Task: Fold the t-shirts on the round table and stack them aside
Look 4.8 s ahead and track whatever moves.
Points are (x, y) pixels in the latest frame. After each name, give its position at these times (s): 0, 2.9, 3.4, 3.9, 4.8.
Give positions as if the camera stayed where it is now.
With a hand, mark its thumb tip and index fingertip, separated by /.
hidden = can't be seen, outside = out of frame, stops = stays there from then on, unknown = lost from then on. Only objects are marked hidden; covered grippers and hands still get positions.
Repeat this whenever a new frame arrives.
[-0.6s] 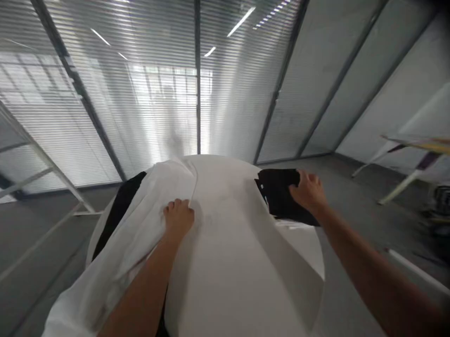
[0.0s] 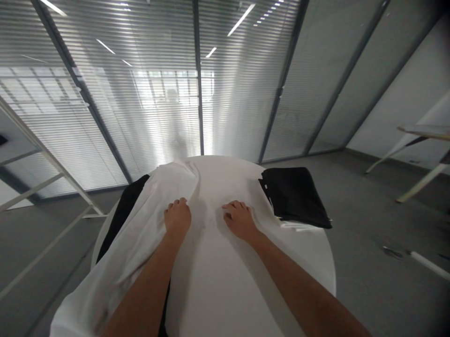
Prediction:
white t-shirt: (137, 239) (162, 245) (185, 245) (212, 244) (209, 246)
left hand: (185, 205)/(186, 202) (182, 216)/(176, 222) unknown
right hand: (227, 215)/(223, 209) (232, 213)/(226, 209) (231, 213)/(226, 209) (231, 211)/(226, 208) (218, 222)/(214, 222)

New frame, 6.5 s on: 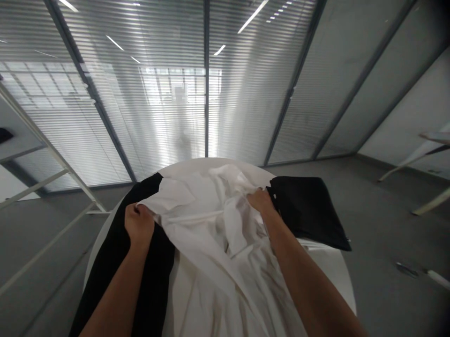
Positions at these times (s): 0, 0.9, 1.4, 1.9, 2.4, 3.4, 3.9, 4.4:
white t-shirt: (218, 248) (224, 249) (227, 249) (227, 248) (227, 266) (228, 269) (228, 267) (220, 252)
left hand: (143, 205)/(147, 204) (131, 203)/(135, 210) (130, 209)/(115, 199) (203, 261)/(222, 248) (194, 250)/(202, 254) (195, 318)/(221, 309) outside (158, 187)/(156, 181)
right hand: (249, 192)/(251, 188) (276, 175)/(274, 174) (268, 175)/(266, 173) unknown

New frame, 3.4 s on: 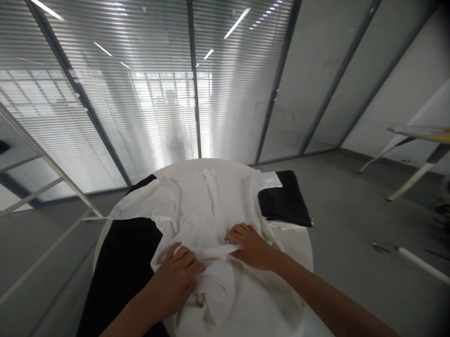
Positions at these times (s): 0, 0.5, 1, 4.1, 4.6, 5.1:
white t-shirt: (213, 245) (211, 242) (209, 237) (208, 227) stops
left hand: (186, 280)/(206, 272) (140, 296)/(135, 305) (153, 187)/(151, 181) unknown
right hand: (232, 253)/(227, 243) (239, 247)/(235, 247) (190, 199)/(189, 195) (170, 188)/(169, 181) (164, 193)/(163, 189) (170, 181)/(164, 185)

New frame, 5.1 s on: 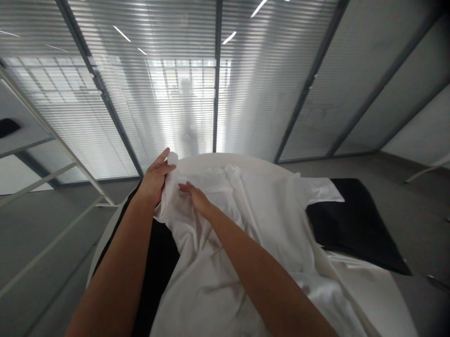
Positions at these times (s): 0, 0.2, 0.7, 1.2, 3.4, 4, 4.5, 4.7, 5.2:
left hand: (175, 167)/(169, 149) (188, 171)/(178, 151) (177, 177)/(182, 172) (176, 182)/(177, 177) (183, 185)/(185, 178) (182, 187)/(181, 177) (185, 189)/(181, 178) (189, 191)/(188, 180) (192, 192)/(190, 182)
right hand: (187, 181)/(178, 184) (201, 171)/(187, 173) (200, 174)/(197, 171) (204, 186)/(201, 178) (213, 188)/(214, 188) (211, 183)/(210, 174) (195, 195)/(197, 186) (196, 195)/(197, 186) (199, 193)/(200, 182)

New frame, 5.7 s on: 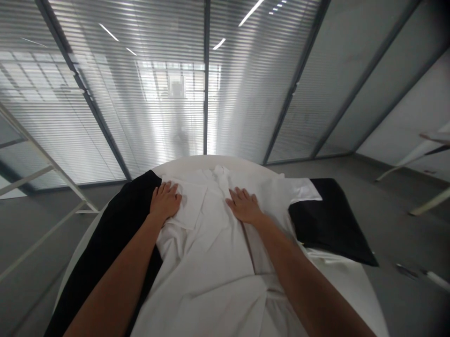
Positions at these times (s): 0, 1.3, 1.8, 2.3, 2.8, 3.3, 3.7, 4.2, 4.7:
left hand: (178, 194)/(177, 185) (177, 194)/(176, 184) (177, 194)/(176, 184) (177, 193)/(176, 184) (177, 194)/(175, 184) (177, 194)/(176, 184) (177, 194)/(176, 184) (177, 193)/(176, 184) (167, 189)/(166, 182)
right hand: (229, 198)/(231, 190) (299, 183)/(304, 179) (292, 182)/(293, 177) (299, 177)/(296, 171) (293, 176)/(290, 165) (274, 184)/(261, 170) (247, 199)/(239, 194) (237, 195)/(242, 188) (256, 190)/(262, 188)

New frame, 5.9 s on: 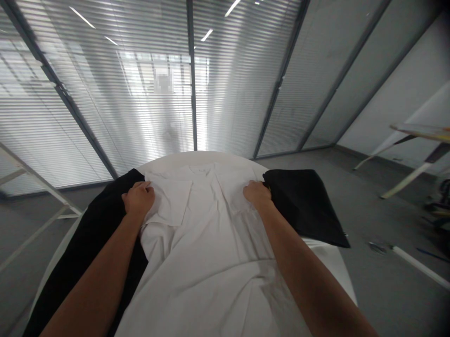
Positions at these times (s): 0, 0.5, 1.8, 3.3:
white t-shirt: (208, 251) (209, 250) (201, 252) (195, 258)
left hand: (148, 188)/(150, 183) (149, 188)/(150, 183) (192, 185)/(191, 191) (188, 194)/(188, 191)

